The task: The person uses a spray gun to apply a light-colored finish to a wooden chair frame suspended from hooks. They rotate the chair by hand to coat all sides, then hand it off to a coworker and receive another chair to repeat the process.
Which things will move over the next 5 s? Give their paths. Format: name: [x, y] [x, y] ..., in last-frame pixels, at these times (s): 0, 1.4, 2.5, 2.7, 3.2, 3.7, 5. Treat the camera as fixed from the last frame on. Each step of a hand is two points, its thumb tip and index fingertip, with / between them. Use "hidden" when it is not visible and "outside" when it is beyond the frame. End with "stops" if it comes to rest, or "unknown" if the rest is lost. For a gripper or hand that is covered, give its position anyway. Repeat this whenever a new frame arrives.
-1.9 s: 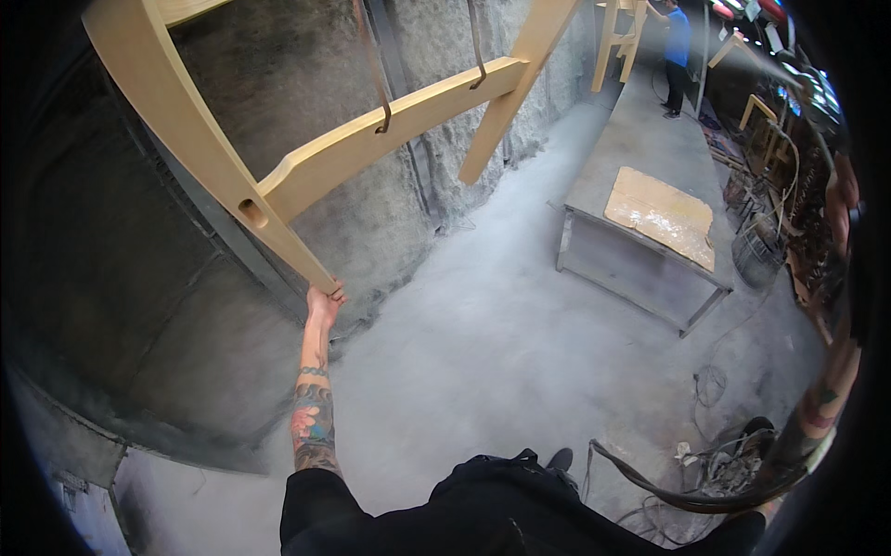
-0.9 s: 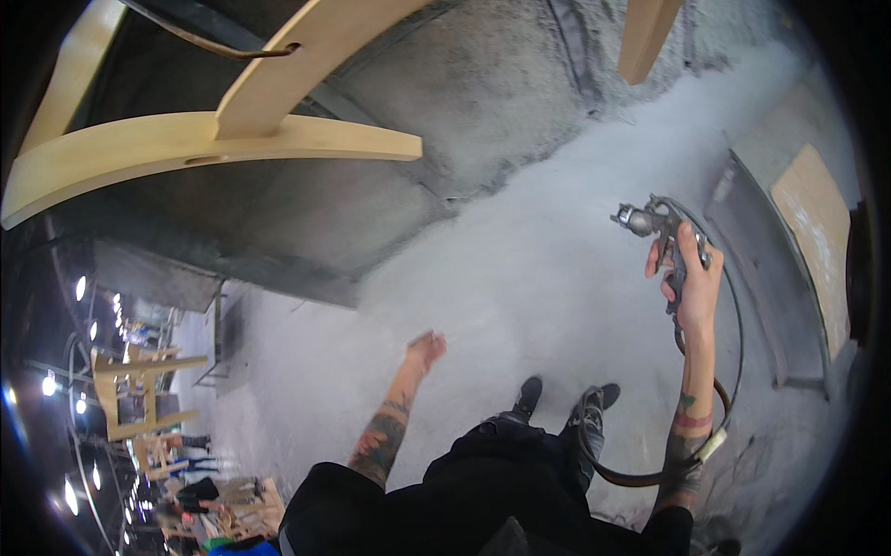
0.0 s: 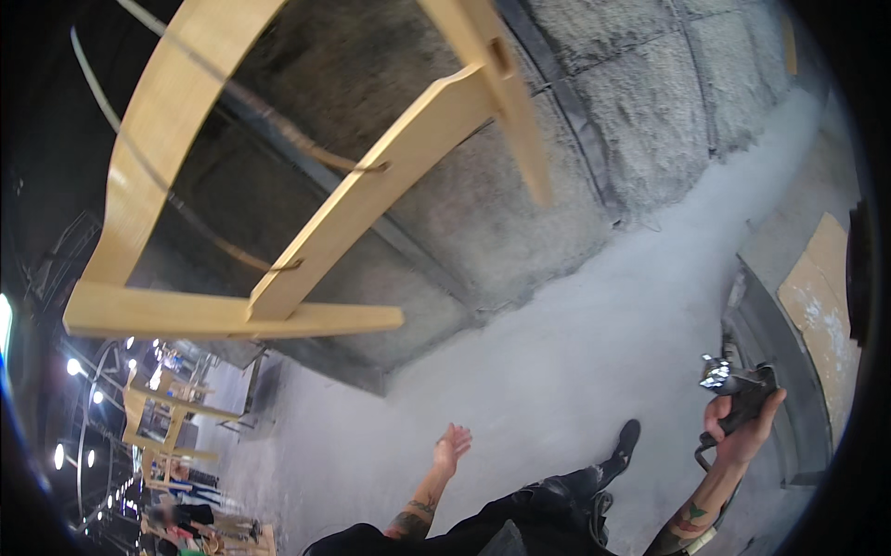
metal spray gun with hose: [742, 389] [728, 165] [697, 233] [651, 266] [613, 296] [676, 258] [819, 332]
light wooden chair frame: [369, 188] [369, 188] [369, 188] [369, 188] [369, 188] [369, 188] [546, 87]
left hand: [451, 420]/[462, 423] [611, 487]/[603, 495] [649, 409]/[640, 412] [643, 428]/[634, 427] [494, 426]/[477, 422] [462, 309]/[403, 292] [511, 329]/[484, 318]
right hand: [783, 393]/[732, 382] [733, 149]/[726, 169] [710, 222]/[689, 237] [667, 244]/[649, 275] [645, 283]/[608, 301] [735, 276]/[676, 261] unknown

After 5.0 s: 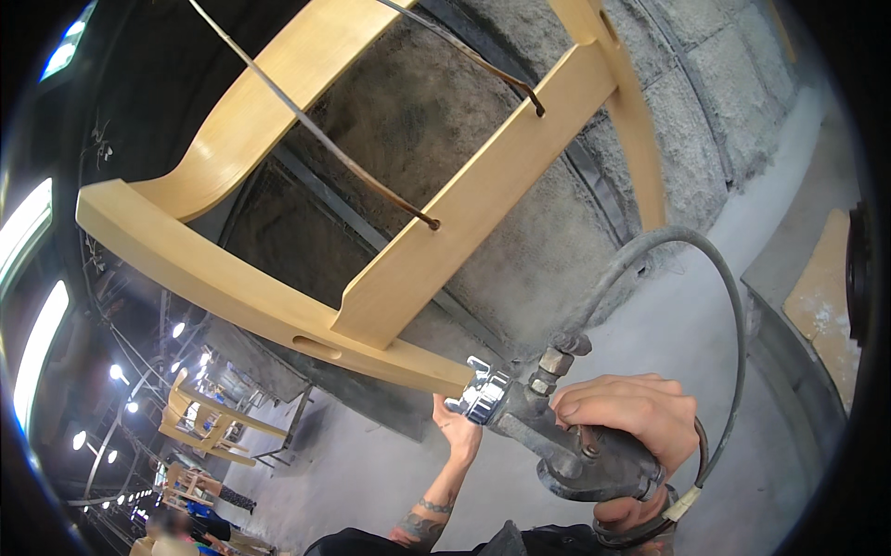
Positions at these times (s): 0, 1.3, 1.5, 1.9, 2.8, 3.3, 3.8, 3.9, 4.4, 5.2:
metal spray gun with hose: [557, 438] [849, 315] hidden hidden hidden outside [480, 310] [481, 330] [382, 486] outside
light wooden chair frame: [473, 202] [444, 229] [445, 225] [435, 224] [475, 169] [484, 128] stops
left hand: [481, 391]/[461, 381] [463, 399]/[433, 393] [462, 398]/[434, 393] [464, 398]/[433, 398] [513, 349]/[482, 340] [473, 435]/[469, 437] outside outside outside outside

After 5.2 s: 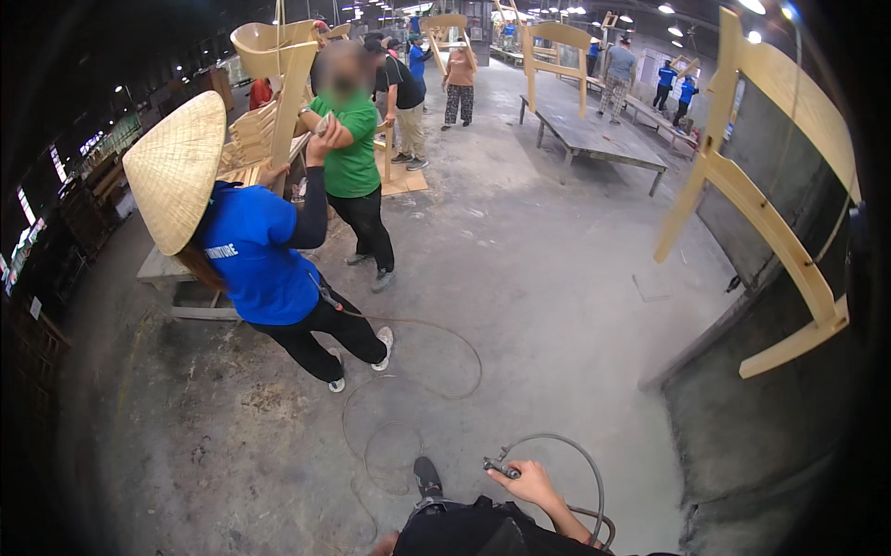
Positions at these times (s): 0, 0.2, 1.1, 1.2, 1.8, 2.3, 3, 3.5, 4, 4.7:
metal spray gun with hose: [501, 468] [470, 454] [487, 444] [485, 444] [508, 464] [512, 471] [605, 467] [609, 457] [665, 472] [710, 437]
light wooden chair frame: [770, 222] [770, 222] [770, 222] [770, 222] [770, 222] [770, 222] [778, 258] hidden [835, 375] [826, 309]
left hand: [392, 518]/[408, 524] [375, 437]/[391, 444] [377, 475]/[379, 474] [386, 461]/[386, 460] [266, 434]/[295, 386] [382, 305]/[431, 255] [685, 241]/[688, 222] [719, 383]/[733, 363] [731, 345]/[728, 353] [708, 337]/[701, 337]
right hand: [489, 474]/[505, 478] [464, 455]/[470, 471] [480, 440]/[485, 455] [478, 440]/[484, 455] [496, 464]/[513, 468] [501, 473]/[517, 481] [602, 454]/[601, 472] [612, 443]/[603, 464] [665, 463]/[662, 476] [700, 466]/[705, 441]

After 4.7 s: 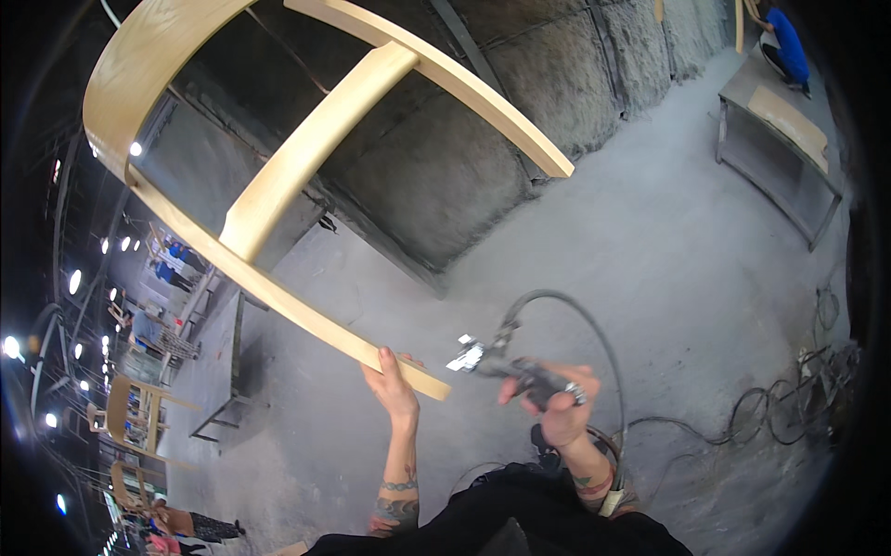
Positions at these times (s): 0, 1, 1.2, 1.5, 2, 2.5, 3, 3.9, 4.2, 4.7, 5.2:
metal spray gun with hose: [515, 373] [676, 242] [665, 217] [531, 389] [703, 236] [538, 84] outside [679, 228] [714, 167] [587, 149] [513, 154]
light wooden chair frame: [317, 142] [362, 117] [366, 116] [331, 130] [335, 125] [343, 102] [346, 102] [349, 107] [353, 100] [335, 105] [319, 110]
left hand: [381, 348]/[384, 347] [431, 393]/[438, 389] [437, 405]/[441, 397] [450, 406]/[439, 393] [435, 357]/[418, 346] [407, 250]/[393, 240] [404, 229]/[389, 220] [404, 230]/[393, 221] [404, 231]/[393, 221] [412, 229]/[399, 222] [424, 224]/[409, 218]
right hand: [564, 400]/[518, 358] [723, 274]/[657, 245] [717, 265]/[646, 224] [557, 489]/[529, 364] [763, 290]/[684, 221] [561, 26]/[549, 87] outside [706, 195]/[689, 231] [759, 154]/[714, 162] [653, 188]/[596, 129] [547, 170]/[517, 131]

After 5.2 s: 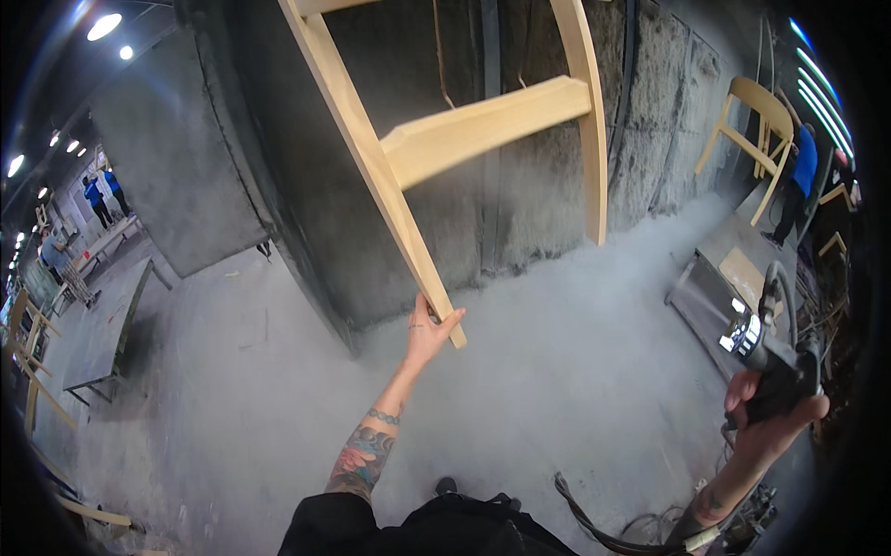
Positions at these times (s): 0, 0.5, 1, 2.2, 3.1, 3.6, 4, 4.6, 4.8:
metal spray gun with hose: [773, 368] [670, 491] [633, 505] [711, 462] [757, 303] [724, 150] [758, 420] hidden hidden
light wooden chair frame: [487, 125] [515, 189] [579, 216] [542, 212] [490, 178] [502, 180] [520, 153] [528, 105] [525, 117]
left hand: [463, 311]/[438, 293] [304, 425]/[294, 409] [397, 445]/[429, 454] [498, 469]/[530, 467] [541, 412]/[560, 411] [538, 399]/[561, 399] [542, 374]/[563, 374] [539, 330]/[557, 331] [521, 340]/[558, 337]
right hand: [828, 416]/[766, 343] [700, 500]/[664, 487] [676, 516]/[623, 508] [710, 476]/[711, 451] [785, 331]/[743, 303] [722, 177]/[717, 151] [782, 490]/[762, 401] unknown

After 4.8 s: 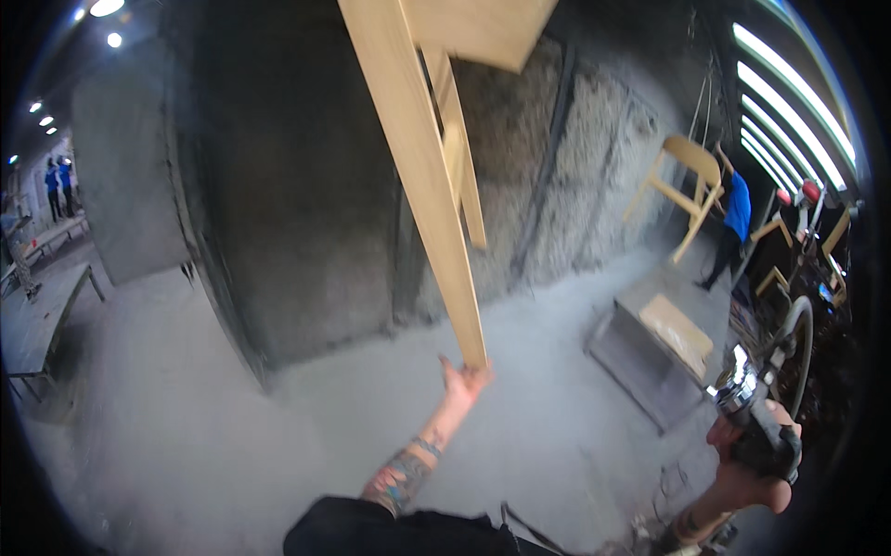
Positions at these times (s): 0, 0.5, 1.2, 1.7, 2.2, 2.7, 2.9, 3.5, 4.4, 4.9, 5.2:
metal spray gun with hose: [752, 417] [667, 472] [686, 470] [729, 378] [714, 320] [710, 338] [724, 301] [719, 256] [689, 330] [717, 312] [694, 346]
light wooden chair frame: [452, 160] [444, 262] [417, 258] [434, 176] [416, 169] [407, 171] [389, 178] [459, 180] [453, 171] [440, 168] [446, 166]
left hand: [439, 353]/[474, 354] [420, 380]/[462, 376] [410, 384]/[445, 379] [399, 376]/[430, 371] [360, 365]/[383, 359] [325, 346]/[342, 344] [308, 344]/[327, 339] [537, 353]/[528, 349] [492, 339]/[499, 338] stops
right hand: [774, 517]/[764, 410] [686, 483]/[672, 467] [724, 464]/[689, 468] [769, 398]/[726, 370] [739, 324]/[705, 322] [736, 340]/[703, 352] [742, 303]/[720, 306] [730, 258]/[716, 260] [713, 318]/[686, 332] [743, 312]/[715, 309] [723, 330]/[695, 343]

